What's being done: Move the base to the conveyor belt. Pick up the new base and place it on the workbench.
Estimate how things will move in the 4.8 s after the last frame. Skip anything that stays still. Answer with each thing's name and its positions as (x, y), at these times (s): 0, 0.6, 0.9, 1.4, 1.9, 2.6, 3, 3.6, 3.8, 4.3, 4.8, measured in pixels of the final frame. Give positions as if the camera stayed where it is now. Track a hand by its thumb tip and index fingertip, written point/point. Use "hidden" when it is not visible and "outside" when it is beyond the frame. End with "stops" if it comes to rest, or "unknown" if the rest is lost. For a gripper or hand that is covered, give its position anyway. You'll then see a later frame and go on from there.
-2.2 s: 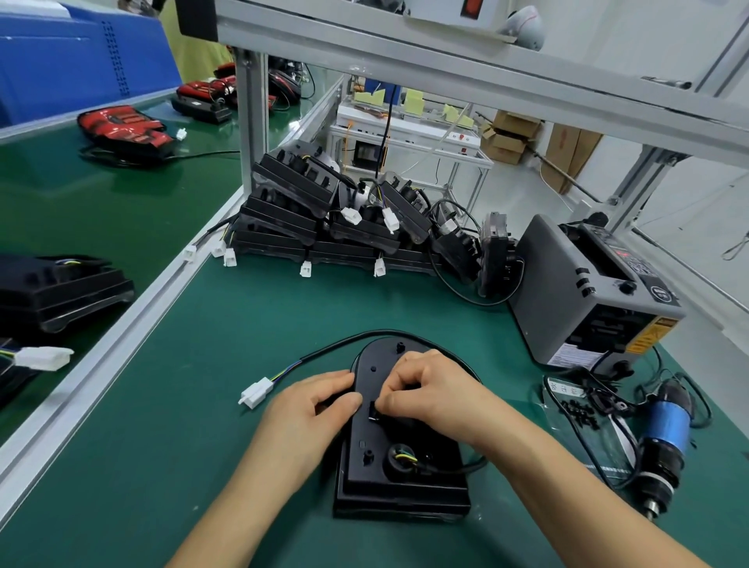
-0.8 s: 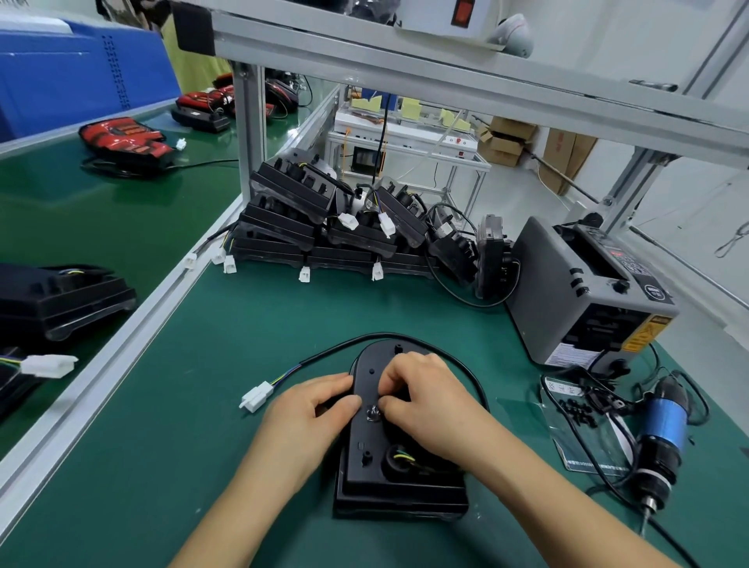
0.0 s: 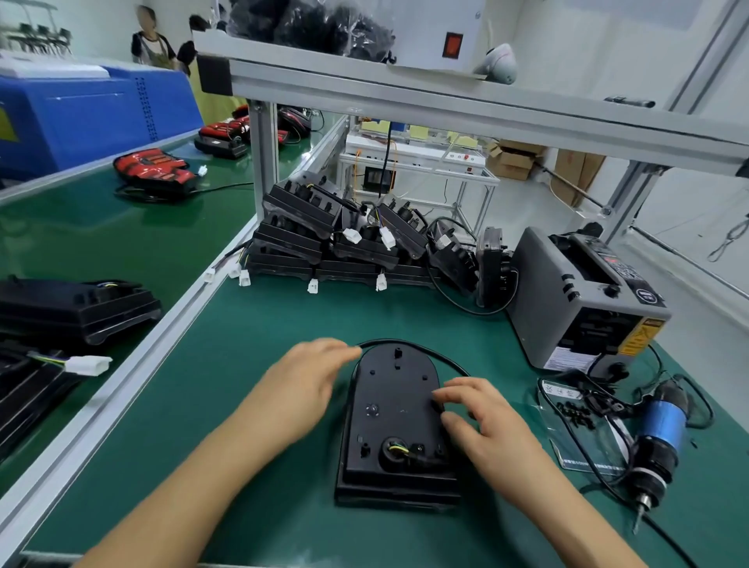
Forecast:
black plastic base with cable: (398, 426) (398, 424) (401, 418) (336, 365) (212, 274) (131, 252) (137, 269) (99, 266) (111, 264) stops
black plastic base with cable: (302, 210) (302, 210) (302, 210) (302, 210) (302, 210) (302, 210) (302, 210) (302, 210) (302, 210) (311, 214) (292, 160)
left hand: (329, 369)/(362, 346) (345, 399)/(335, 424) (361, 421)/(381, 417) (333, 401)/(338, 388) (198, 307)/(187, 296) (129, 234)/(32, 235) (137, 237)/(47, 239) (152, 273)/(164, 260) (240, 257)/(215, 197) (292, 223)/(322, 182) (296, 186)/(278, 124)
right hand: (441, 412)/(426, 397) (431, 416)/(443, 394) (412, 417)/(404, 400) (365, 315)/(361, 295) (290, 253)/(278, 235) (342, 382)/(333, 362) (336, 391)/(328, 369) (347, 390)/(340, 371) (386, 386)/(380, 369) (409, 382)/(406, 352) (414, 382)/(407, 364)

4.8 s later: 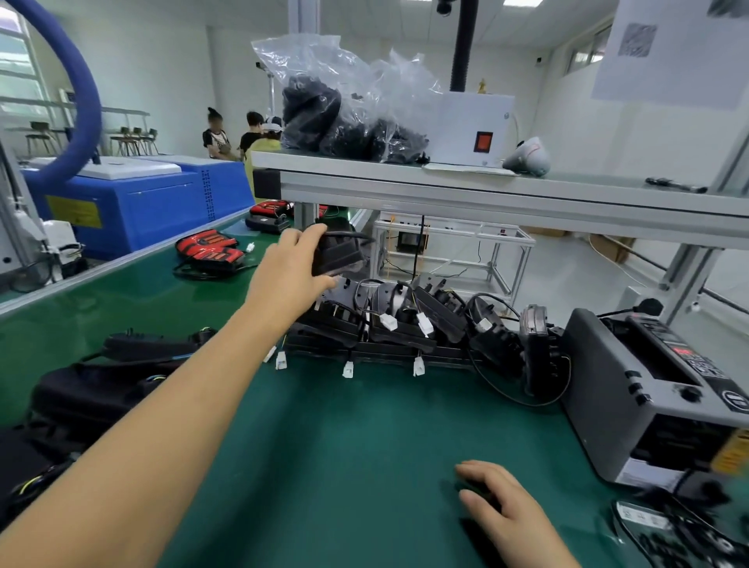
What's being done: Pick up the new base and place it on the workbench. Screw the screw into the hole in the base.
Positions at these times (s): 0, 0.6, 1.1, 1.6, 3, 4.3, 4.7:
black plastic base with cable: (331, 254) (394, 446) (451, 538) (457, 548) (470, 552) (463, 552) (459, 556)
left hand: (334, 279)/(320, 224) outside/(412, 463) outside/(461, 546) outside outside outside outside
right hand: (459, 496)/(450, 473) (475, 464)/(455, 454) (499, 517)/(506, 472) outside (686, 524)/(689, 529) outside outside

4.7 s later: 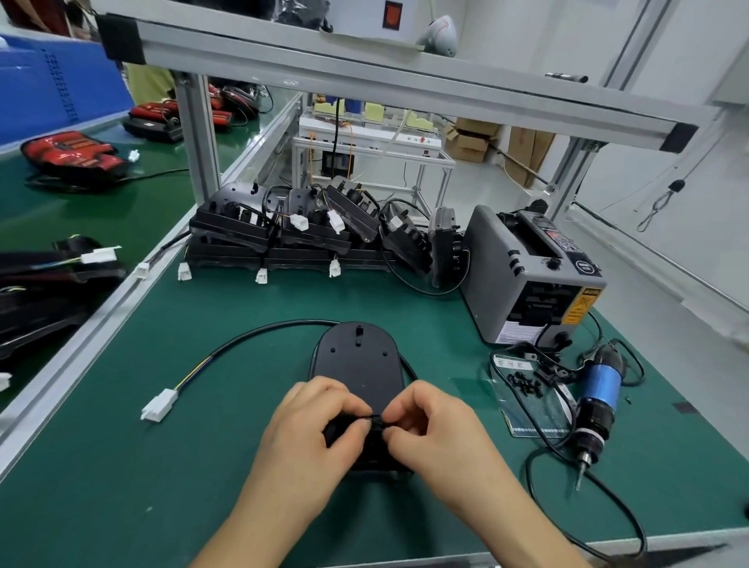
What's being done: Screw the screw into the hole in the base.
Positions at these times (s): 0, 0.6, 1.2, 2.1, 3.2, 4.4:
left hand: (365, 425)/(374, 423) (370, 425)/(366, 423) (367, 426)/(368, 429) (365, 427)/(367, 415) (393, 435)/(383, 416) (373, 423)/(377, 423)
right hand: (385, 431)/(385, 428) (377, 435)/(381, 427) (375, 433)/(376, 427) (379, 420)/(387, 413) (386, 418)/(377, 413) (374, 417)/(384, 422)

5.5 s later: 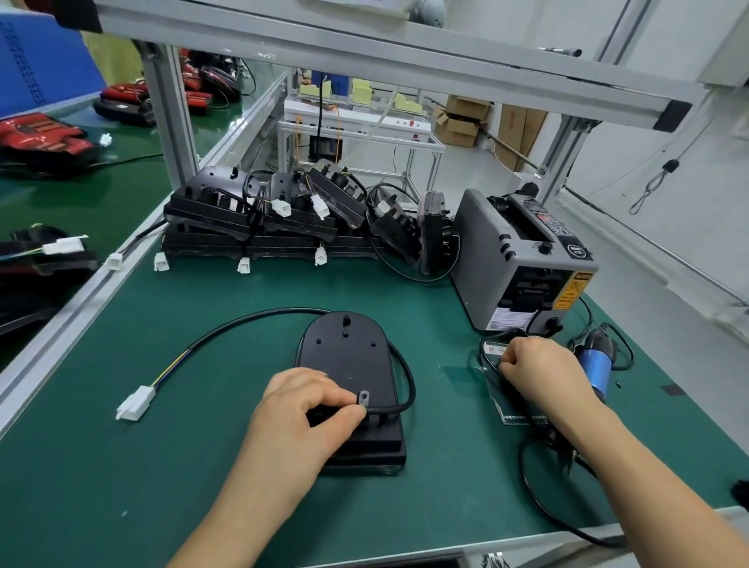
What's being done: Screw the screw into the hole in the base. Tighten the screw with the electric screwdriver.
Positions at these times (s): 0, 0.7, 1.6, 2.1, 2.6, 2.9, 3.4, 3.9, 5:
blue and black electric screwdriver: (593, 375) (593, 375) (593, 375) (593, 375) (593, 375) (593, 375) (593, 375) (593, 375) (654, 339)
small black cable clamp: (364, 399) (360, 401) (359, 421) (362, 421) (351, 421) (354, 420) (359, 419) stops
small black screw: hidden (362, 395) (363, 414) (364, 416) (355, 415) (357, 413) stops
left hand: (362, 412)/(369, 402) (363, 412)/(361, 413) (349, 424)/(356, 425) (335, 437)/(355, 424) (344, 435)/(349, 420) (375, 422)/(362, 409) (332, 437)/(352, 435) (340, 432)/(356, 431) (340, 433)/(354, 433)
right hand: (509, 355)/(512, 365) (362, 395)/(365, 399) (359, 413)/(368, 414) (358, 414)/(371, 413) (349, 413)/(368, 406) (357, 412)/(367, 404) (360, 408)/(367, 407) (396, 364)/(401, 369) (655, 307)/(643, 319)

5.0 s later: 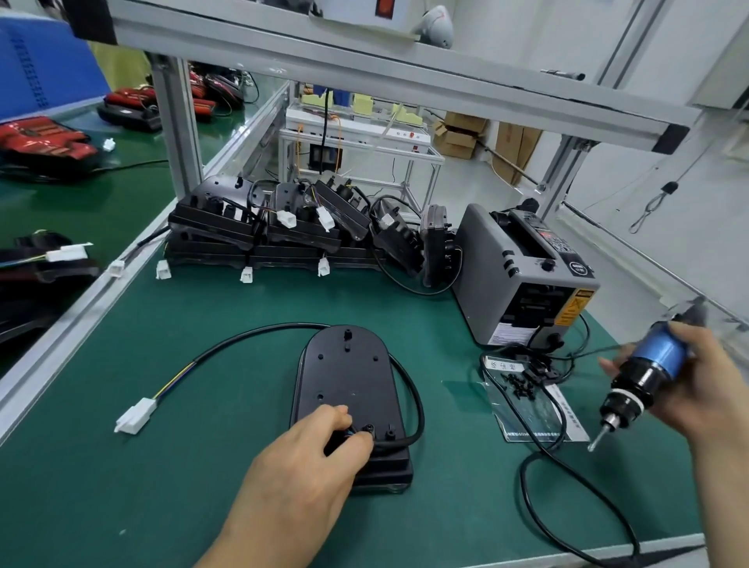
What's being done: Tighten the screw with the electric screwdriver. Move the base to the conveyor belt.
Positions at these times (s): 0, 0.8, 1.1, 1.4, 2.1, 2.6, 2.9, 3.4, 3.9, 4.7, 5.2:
blue and black electric screwdriver: (655, 358) (507, 288) (453, 279) (421, 285) (387, 293) (339, 319) (353, 322) (508, 284) (599, 371) (583, 398) (582, 402)
left hand: (345, 451)/(359, 450) (340, 474)/(360, 454) (344, 453)/(357, 450) (345, 453)/(358, 447) (343, 452)/(359, 446) (335, 466)/(355, 450) (343, 451)/(355, 448) (346, 451)/(359, 452) (353, 442)/(364, 447) stops
right hand: (657, 327)/(645, 338) (526, 243)/(503, 238) (472, 229)/(457, 225) (441, 231)/(438, 223) (420, 233)/(421, 224) (383, 245)/(388, 232) (380, 245)/(376, 224) (532, 229)/(515, 236) (607, 336)/(591, 349) (578, 363)/(584, 393) (573, 364)/(593, 366)

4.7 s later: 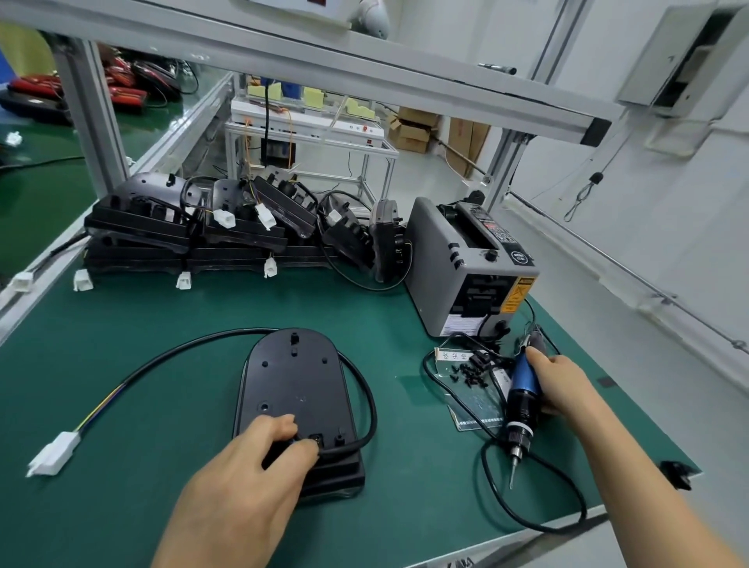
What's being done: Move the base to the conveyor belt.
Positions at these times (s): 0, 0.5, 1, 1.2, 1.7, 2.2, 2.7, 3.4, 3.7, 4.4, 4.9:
blue and black electric screwdriver: (525, 383) (524, 386) (510, 392) stops
small piece of black tape: hidden hidden hidden hidden hidden (481, 296) (336, 360) (258, 393) (263, 400) (268, 408) (266, 406)
left hand: (300, 461)/(314, 448) (302, 457)/(316, 451) (300, 457)/(314, 449) (298, 457)/(313, 453) (297, 459)/(312, 452) (302, 475)/(313, 458) (275, 400)/(286, 401) (258, 405)/(254, 417) (261, 410)/(262, 423) (236, 414)/(247, 392) (213, 440)/(256, 408)
right hand: (523, 348)/(530, 375) (518, 349)/(537, 350) (496, 290)/(492, 294) (491, 288)/(489, 298) (487, 294)/(490, 298) (486, 297)/(490, 301) (334, 355)/(344, 363) (264, 382)/(267, 394) (269, 391)/(271, 399) (270, 393)/(274, 403) (267, 394)/(273, 406)

